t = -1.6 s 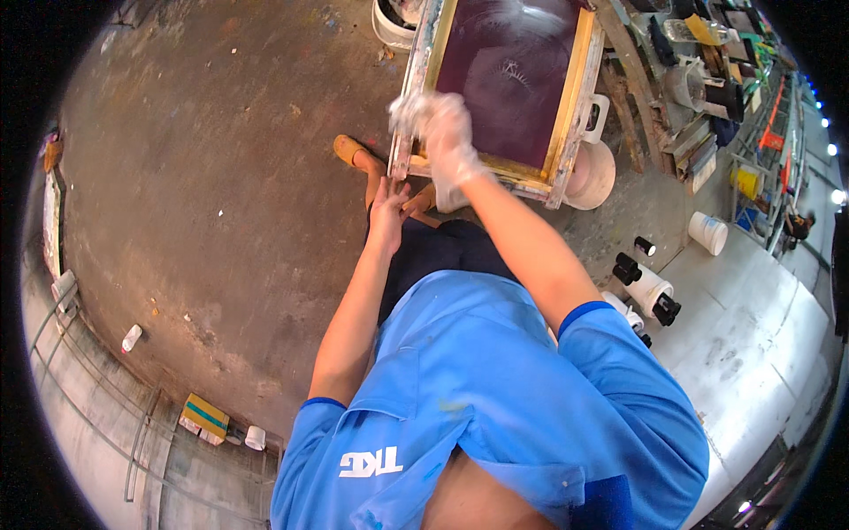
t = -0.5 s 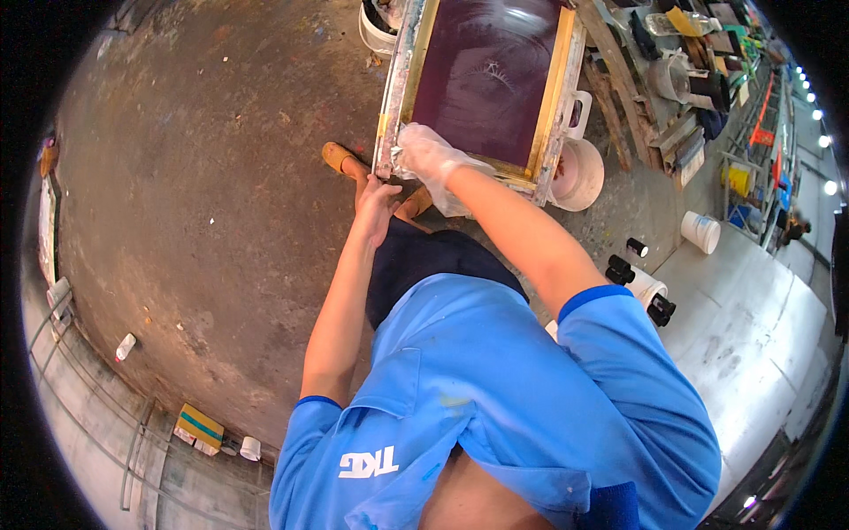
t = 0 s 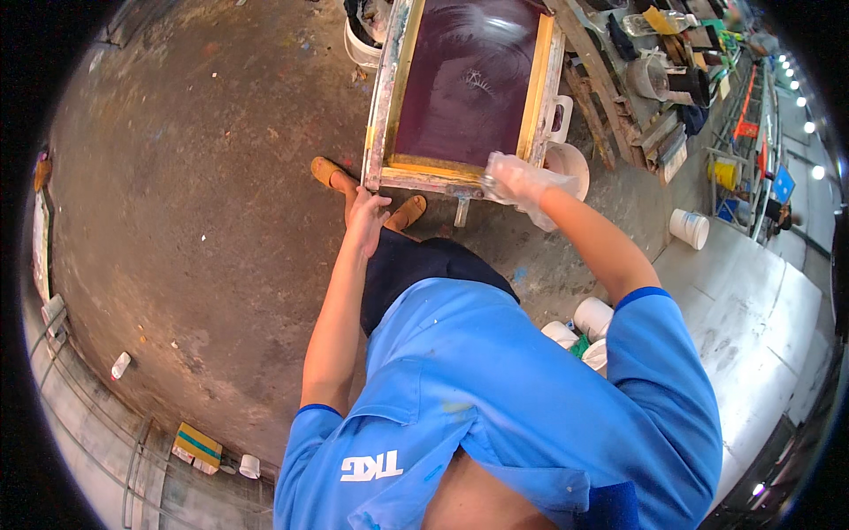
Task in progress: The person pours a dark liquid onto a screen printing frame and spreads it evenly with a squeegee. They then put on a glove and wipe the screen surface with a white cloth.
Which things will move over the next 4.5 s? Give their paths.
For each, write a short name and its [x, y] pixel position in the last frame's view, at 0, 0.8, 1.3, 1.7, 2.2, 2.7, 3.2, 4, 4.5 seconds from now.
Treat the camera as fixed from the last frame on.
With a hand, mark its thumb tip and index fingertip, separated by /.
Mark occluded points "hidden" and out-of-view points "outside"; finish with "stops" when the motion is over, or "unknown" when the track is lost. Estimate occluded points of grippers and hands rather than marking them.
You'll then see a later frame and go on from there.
crumpled white cloth: [492, 183] [506, 180] [524, 179] [499, 183] [422, 173] [479, 182] [485, 177] [502, 186] [388, 173]
right hand: [491, 178]/[492, 174] [505, 179]/[504, 178] [526, 168]/[519, 157] [502, 193]/[500, 174] [431, 178]/[427, 167] [477, 180]/[477, 183] [482, 177]/[483, 178] [502, 184]/[500, 183] [400, 165]/[395, 161]

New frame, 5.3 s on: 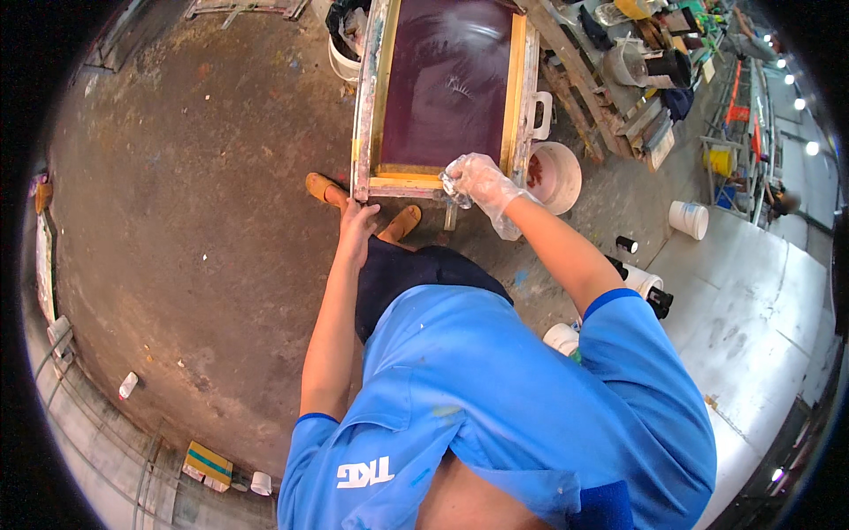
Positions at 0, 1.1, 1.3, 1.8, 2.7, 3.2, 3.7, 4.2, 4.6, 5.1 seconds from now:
crumpled white cloth: [454, 183] [450, 181] [406, 181] [372, 142] [365, 146] [367, 169] [391, 158] [372, 149] [372, 151] [385, 109]
left hand: [374, 205]/[360, 191] [371, 207]/[361, 194] [372, 208]/[361, 195] [373, 212]/[361, 192] [368, 212]/[364, 193] [368, 218]/[355, 198] [361, 219]/[351, 200] stops
right hand: [455, 185]/[456, 182] [450, 185]/[453, 183] [407, 181]/[410, 178] [374, 135]/[372, 129] [368, 146]/[372, 144] [367, 164]/[369, 161] [380, 163]/[388, 152] [372, 154]/[375, 147] [371, 151]/[374, 149] [393, 105]/[385, 106]

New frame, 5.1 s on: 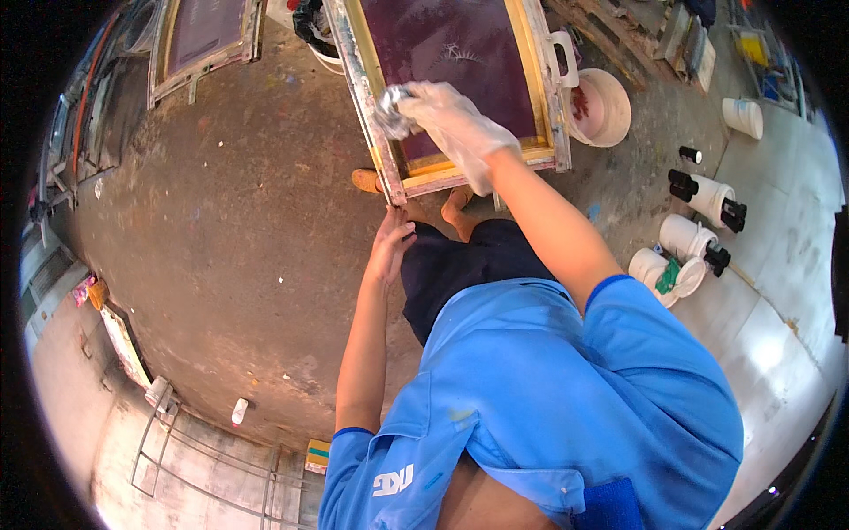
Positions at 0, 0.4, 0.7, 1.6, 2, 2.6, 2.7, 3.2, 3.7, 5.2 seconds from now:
crumpled white cloth: [393, 113] [392, 160] [382, 109] [521, 132] [520, 93] [526, 105] [532, 125] [444, 158] [478, 134] hidden
left hand: [411, 226]/[396, 202] [412, 225]/[398, 202] [410, 225]/[399, 204] [411, 219]/[397, 202] [408, 216]/[395, 202] [411, 214]/[397, 200] [411, 214]/[396, 201] [412, 215]/[400, 196] [416, 213]/[400, 197] [420, 203]/[394, 192]
right hand: [399, 106]/[392, 109] [395, 161]/[403, 154] [380, 95]/[384, 98] [539, 141]/[530, 136] [546, 111]/[538, 104] [551, 110]/[551, 110] [554, 124]/[553, 122] [444, 167]/[452, 163] [484, 144]/[491, 137] [548, 102]/[548, 99]

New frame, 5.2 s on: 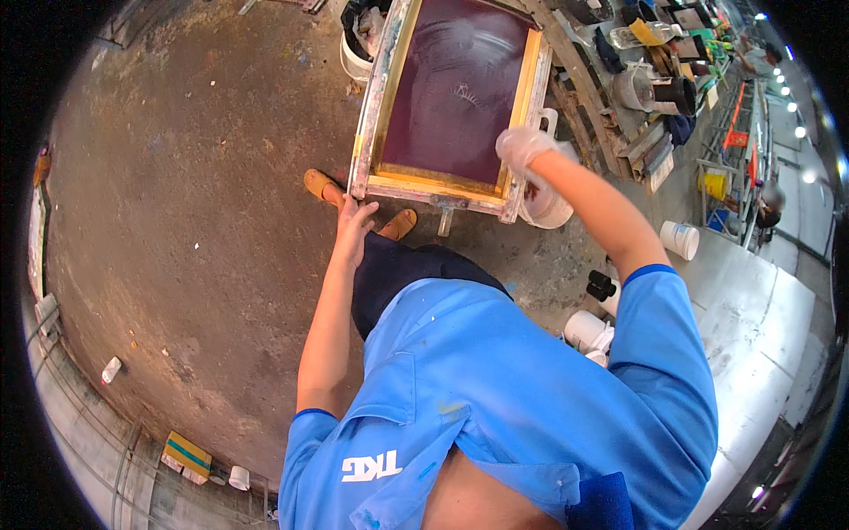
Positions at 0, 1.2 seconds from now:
right hand: [515, 162]/[516, 160] [369, 182]/[372, 175]

